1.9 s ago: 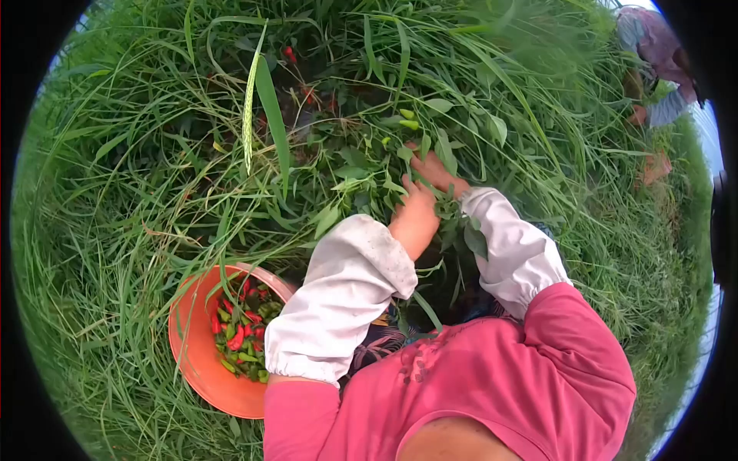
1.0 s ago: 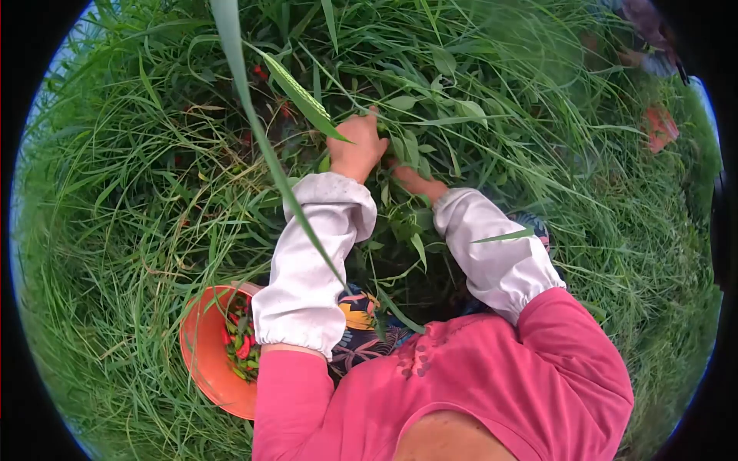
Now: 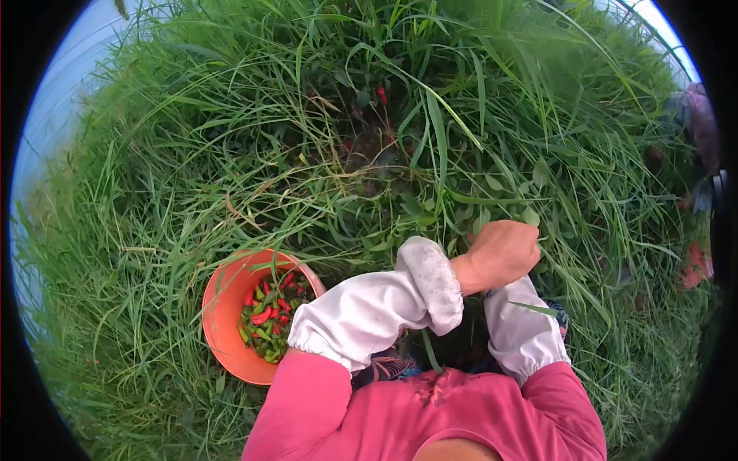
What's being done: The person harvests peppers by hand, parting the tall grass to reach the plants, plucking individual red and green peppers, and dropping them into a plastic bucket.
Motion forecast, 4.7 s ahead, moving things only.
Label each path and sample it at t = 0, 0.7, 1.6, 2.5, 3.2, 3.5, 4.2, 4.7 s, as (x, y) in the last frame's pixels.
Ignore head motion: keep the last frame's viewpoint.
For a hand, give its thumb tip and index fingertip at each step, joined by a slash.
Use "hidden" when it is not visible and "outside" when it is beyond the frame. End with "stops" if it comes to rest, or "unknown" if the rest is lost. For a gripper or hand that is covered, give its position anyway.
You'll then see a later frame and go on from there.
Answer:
handful of green peppers: hidden (361, 116) (307, 120) (285, 149) (295, 164) (296, 169) (338, 162) (310, 180)
left hand: (530, 241)/(522, 245) (361, 97)/(360, 93) (306, 101)/(319, 102) (276, 135)/(274, 132) (282, 152)/(287, 140) (281, 143)/(290, 131) (330, 135)/(335, 141) (295, 161)/(309, 162)
right hand: (457, 223)/(463, 210) (457, 228)/(462, 217) (458, 229)/(461, 221) (466, 230)/(468, 227) (279, 186)/(268, 182) (294, 139)/(296, 123) (339, 139)/(343, 157) (393, 212)/(393, 200)

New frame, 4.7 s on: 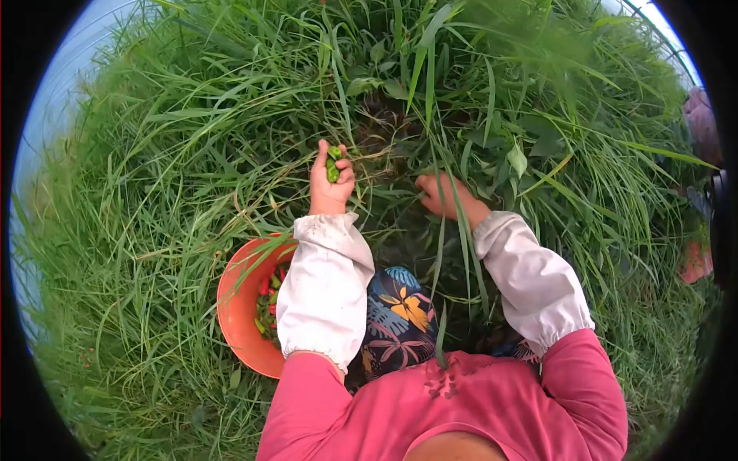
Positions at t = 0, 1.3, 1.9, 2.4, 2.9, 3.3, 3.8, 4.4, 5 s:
left hand: (320, 142)/(334, 144) (261, 163)/(276, 178) (383, 61)/(374, 58) (454, 164)/(451, 146) (312, 138)/(310, 102) (177, 249)/(185, 254) (216, 323)/(196, 313) (358, 352)/(352, 338) (291, 264)/(321, 288)
right hand: (422, 198)/(420, 186) (477, 210)/(463, 195) (482, 230)/(464, 215) (425, 135)/(420, 110) (465, 161)/(470, 143) (469, 165)/(475, 146) (470, 158)/(475, 140) (472, 377)/(456, 358) (352, 306)/(350, 271)

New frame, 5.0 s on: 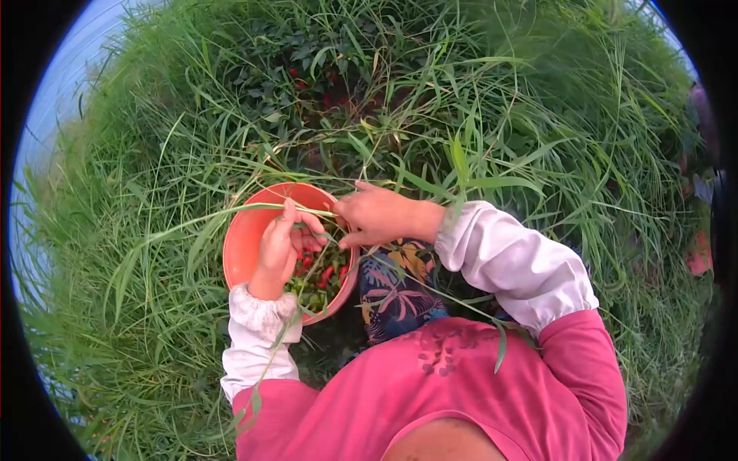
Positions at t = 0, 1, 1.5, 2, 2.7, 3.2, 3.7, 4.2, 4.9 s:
red peppers: hidden (294, 140) (294, 140) (294, 140) hidden hidden (279, 145) (257, 160) (205, 104)
left hand: (284, 201)/(313, 227) (332, 195)/(334, 182) (263, 131)/(265, 131) (320, 168)/(308, 167) (245, 106)/(244, 102) (299, 166)/(300, 166) (272, 132)/(277, 138) (255, 146)/(266, 153) (201, 85)/(210, 96)
right hand: (345, 248)/(345, 215) (400, 151)/(391, 135) (469, 153)/(472, 131) (471, 160)/(471, 138) (593, 162)/(584, 154) (464, 152)/(460, 145) (460, 168)/(457, 163) (457, 166)/(453, 160) (339, 167)/(328, 149)

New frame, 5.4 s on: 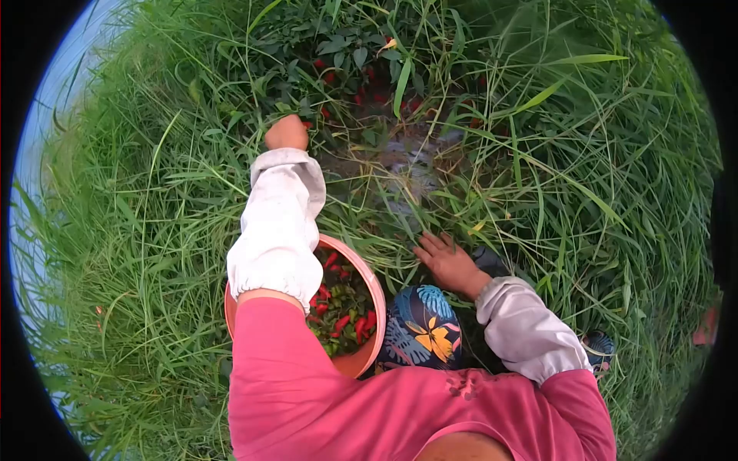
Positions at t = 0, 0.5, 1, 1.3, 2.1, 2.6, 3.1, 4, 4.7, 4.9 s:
red peppers: (245, 148) (281, 149) (268, 173) (312, 348) hidden hidden hidden hidden hidden hidden
left hand: (302, 126)/(297, 126) (289, 121)/(295, 126) (282, 145)/(293, 121) (297, 311)/(306, 275) (293, 154)/(288, 160) (289, 126)/(286, 127) (309, 147)/(317, 144) (299, 158)/(306, 153) (282, 134)/(288, 132) (280, 142)/(281, 141)

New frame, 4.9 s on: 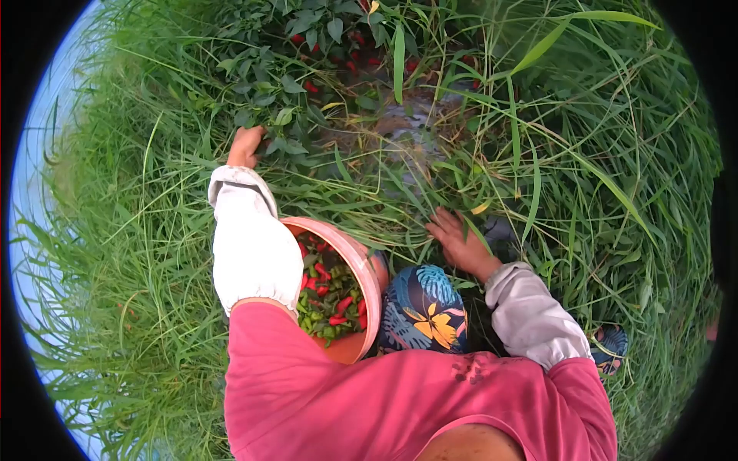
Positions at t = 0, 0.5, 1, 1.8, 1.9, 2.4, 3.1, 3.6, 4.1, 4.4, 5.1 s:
handful of green peppers: hidden (227, 127) hidden hidden hidden (313, 136) (349, 106) (358, 110) (365, 114) hidden hidden
left hand: (267, 123)/(269, 121) (223, 96)/(231, 87) (323, 130)/(327, 134) (314, 97)/(311, 107) (314, 94)/(311, 103) (304, 115)/(314, 121) (352, 88)/(358, 89) (352, 115)/(354, 114) (352, 104)/(357, 105) (341, 108)/(344, 111) (328, 106)/(342, 113)

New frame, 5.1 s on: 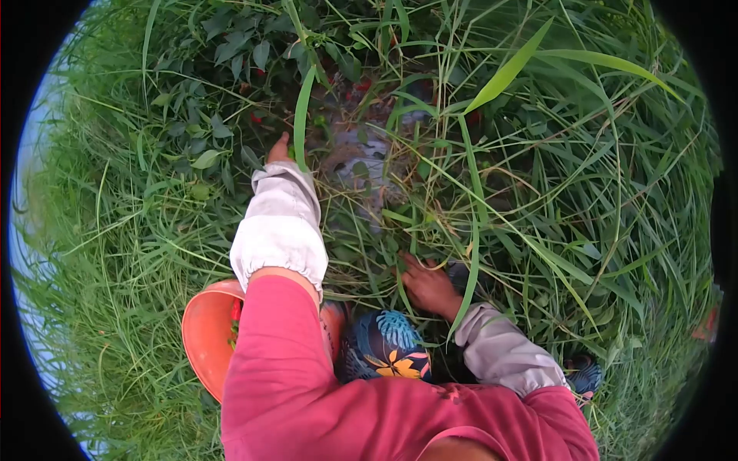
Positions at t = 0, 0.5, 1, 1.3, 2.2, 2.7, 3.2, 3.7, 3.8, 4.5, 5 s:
handful of green peppers: hidden hidden hidden hidden hidden (284, 131) (221, 370) hidden hidden hidden hidden
left hand: (281, 133)/(296, 139) (273, 140)/(275, 134) (305, 136)/(308, 137) (312, 156)/(306, 157) (322, 123)/(316, 124) (289, 112)/(291, 117) (243, 386)/(228, 357) (298, 362)/(292, 328) (337, 359)/(339, 324) (585, 265)/(581, 166) (479, 297)/(484, 269)
right hand: (410, 287)/(397, 270) (410, 289)/(396, 272) (411, 288)/(397, 271) (410, 289)/(399, 273) (411, 288)/(398, 269) (413, 289)/(399, 271) (417, 289)/(401, 275) (438, 332)/(429, 320) (489, 324)/(490, 309) (508, 318)/(522, 302) (458, 371)/(476, 326)

